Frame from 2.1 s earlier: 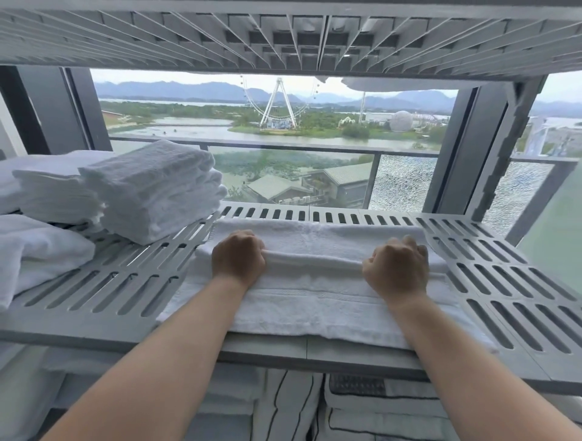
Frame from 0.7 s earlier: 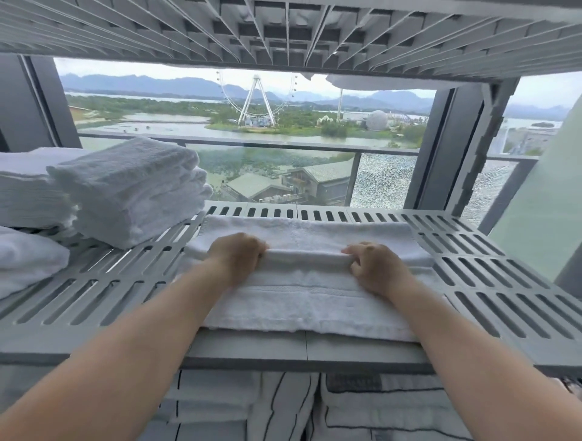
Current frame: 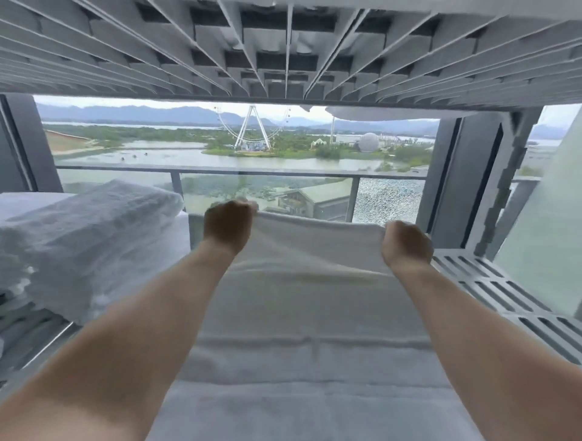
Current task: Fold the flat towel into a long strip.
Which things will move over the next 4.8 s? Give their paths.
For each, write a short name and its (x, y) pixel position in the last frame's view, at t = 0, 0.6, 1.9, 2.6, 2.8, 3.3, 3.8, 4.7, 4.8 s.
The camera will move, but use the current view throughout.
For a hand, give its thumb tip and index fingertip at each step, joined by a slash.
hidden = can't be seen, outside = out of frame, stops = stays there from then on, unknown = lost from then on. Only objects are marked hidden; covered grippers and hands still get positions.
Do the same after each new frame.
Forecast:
white hand towel: (314, 327) (319, 348) (323, 352) (334, 385) (323, 384) (319, 348) (314, 299) (310, 300) (323, 304)
left hand: (236, 216)/(251, 214) (225, 293)/(238, 289) (222, 357)/(221, 339) outside/(227, 440) (194, 425)/(218, 412) (231, 327)/(234, 311) (259, 262)/(248, 267) (278, 258)/(282, 261) (324, 268)/(325, 272)
right hand: (400, 236)/(391, 235) (412, 290)/(403, 285) (401, 342)/(395, 341) outside/(384, 411) outside/(383, 419) (438, 362)/(423, 349) (385, 273)/(377, 269) (391, 276)/(426, 269) (400, 281)/(428, 277)

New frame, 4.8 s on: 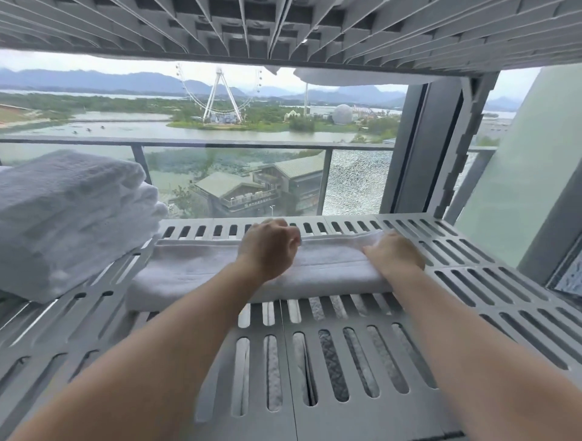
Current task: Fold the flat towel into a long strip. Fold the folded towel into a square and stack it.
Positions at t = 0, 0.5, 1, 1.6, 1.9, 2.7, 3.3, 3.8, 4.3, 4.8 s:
white hand towel: (296, 271) (261, 270) (262, 270) (268, 267) (294, 268) (235, 256) (230, 263) (218, 262) (212, 276) (165, 308)
left hand: (295, 236)/(296, 240) (340, 266)/(336, 244) (338, 266)/(337, 244) (320, 250)/(319, 244) (285, 256)/(273, 250) (144, 211)/(176, 244) (155, 222)/(169, 243) (181, 218)/(186, 209) (188, 247)/(184, 246) (118, 328)/(145, 284)
right hand: (367, 244)/(392, 240) (384, 251)/(388, 251) (381, 256)/(377, 250) (380, 244)/(386, 249) (368, 205)/(387, 187) (175, 236)/(180, 243) (161, 258)/(175, 252) (135, 275)/(142, 281) (197, 273)/(211, 315) (181, 333)/(214, 287)

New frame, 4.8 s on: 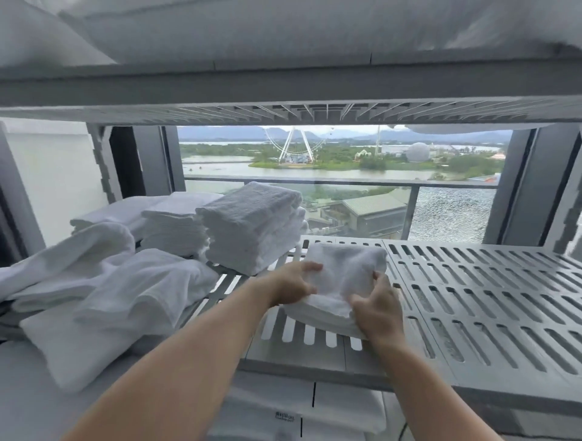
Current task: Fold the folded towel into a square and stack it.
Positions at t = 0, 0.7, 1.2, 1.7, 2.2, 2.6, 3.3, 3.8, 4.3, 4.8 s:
white hand towel: (339, 284) (265, 182) (258, 187) stops
white hand towel: (123, 309) (123, 309) (123, 309) (123, 309) (80, 308) (62, 317) (294, 330) (451, 320) (462, 284) (454, 284)
left hand: (314, 290)/(324, 267) (230, 174)/(236, 155) (223, 190)/(231, 189) (182, 190)/(188, 202) (91, 256)/(96, 264) (131, 288)/(101, 304) (302, 309)/(313, 291) (418, 308)/(408, 276) (430, 282)/(431, 258) (423, 264)/(417, 271)
right hand: (354, 300)/(371, 274) (264, 194)/(283, 174) (260, 200)/(272, 197) (225, 196)/(229, 187) (169, 250)/(195, 257) (163, 288)/(169, 292) (372, 314)/(379, 298) (538, 313)/(512, 308) (523, 261)/(561, 239) (484, 271)/(459, 257)

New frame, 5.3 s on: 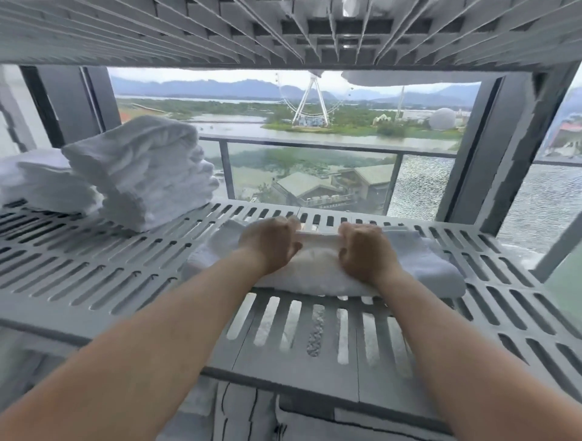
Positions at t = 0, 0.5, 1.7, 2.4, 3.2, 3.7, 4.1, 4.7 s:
white hand towel: (320, 262) (328, 284) (324, 321) (325, 281) (321, 292) (310, 291) (308, 289) (295, 289)
left hand: (301, 238)/(293, 226) (297, 272)/(273, 259) (255, 260)/(258, 263) (258, 187)/(263, 179) (328, 247)/(316, 237) (319, 250)/(316, 241) (309, 279)/(303, 252) (332, 302)/(326, 272)
right hand: (349, 249)/(346, 243) (373, 284)/(379, 285) (393, 286)/(386, 275) (390, 204)/(390, 205) (337, 235)/(339, 227) (344, 255)/(346, 253) (349, 267)/(357, 255) (375, 280)/(369, 281)

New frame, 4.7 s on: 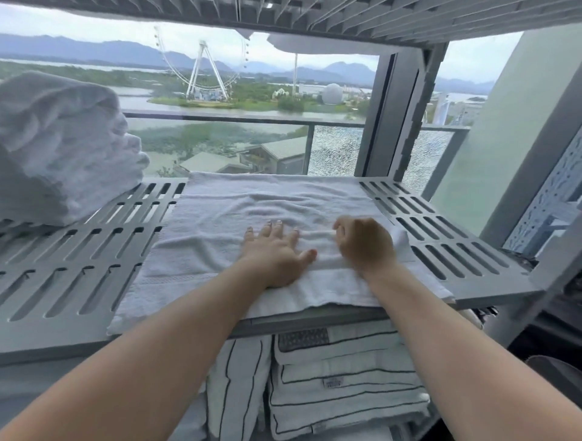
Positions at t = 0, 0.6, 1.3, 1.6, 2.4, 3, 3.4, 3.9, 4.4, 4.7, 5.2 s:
white hand towel: (277, 246) (280, 239) (289, 257) (278, 245) (270, 231) (285, 251) (290, 254) (286, 252) (291, 253) (299, 257) (302, 260)
left hand: (313, 249)/(296, 227) (326, 256)/(299, 225) (250, 207)/(219, 211) (254, 193)/(239, 185) (230, 171)/(232, 171) (229, 213)/(238, 206) (219, 222)/(232, 219) (199, 223)/(214, 222) (203, 242)/(188, 220) (284, 274)/(273, 273) (269, 309)/(266, 294)
right hand: (343, 224)/(336, 227) (386, 250)/(403, 231) (337, 202)/(338, 201) (292, 196)/(295, 192) (307, 173)/(304, 172) (339, 209)/(334, 208) (354, 217)/(343, 214) (354, 219)/(341, 220) (354, 230)/(347, 231) (334, 291)/(338, 274) (354, 300)/(341, 282)

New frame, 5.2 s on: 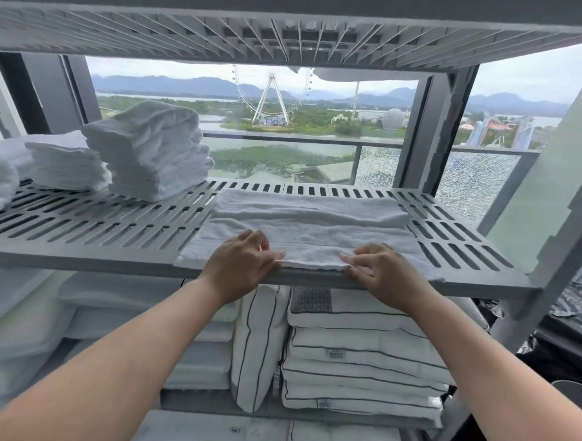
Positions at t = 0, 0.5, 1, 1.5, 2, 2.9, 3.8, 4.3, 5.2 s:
white hand towel: (309, 232) (310, 227) (311, 210) (312, 214) (312, 215) (298, 209) (285, 209) (259, 197) (264, 197)
left hand: (279, 261)/(280, 254) (259, 240)/(271, 242) (270, 186)/(271, 181) (290, 190)/(283, 190) (279, 184)/(280, 186) (340, 199)/(330, 206) (240, 186)/(241, 194) (219, 173)/(231, 190) (254, 173)/(256, 168)
right hand: (348, 267)/(341, 255) (375, 253)/(358, 250) (362, 202)/(368, 196) (343, 186)/(348, 194) (378, 187)/(380, 189) (380, 197)/(387, 206) (287, 159)/(303, 142) (241, 180)/(242, 179) (223, 209)/(215, 201)

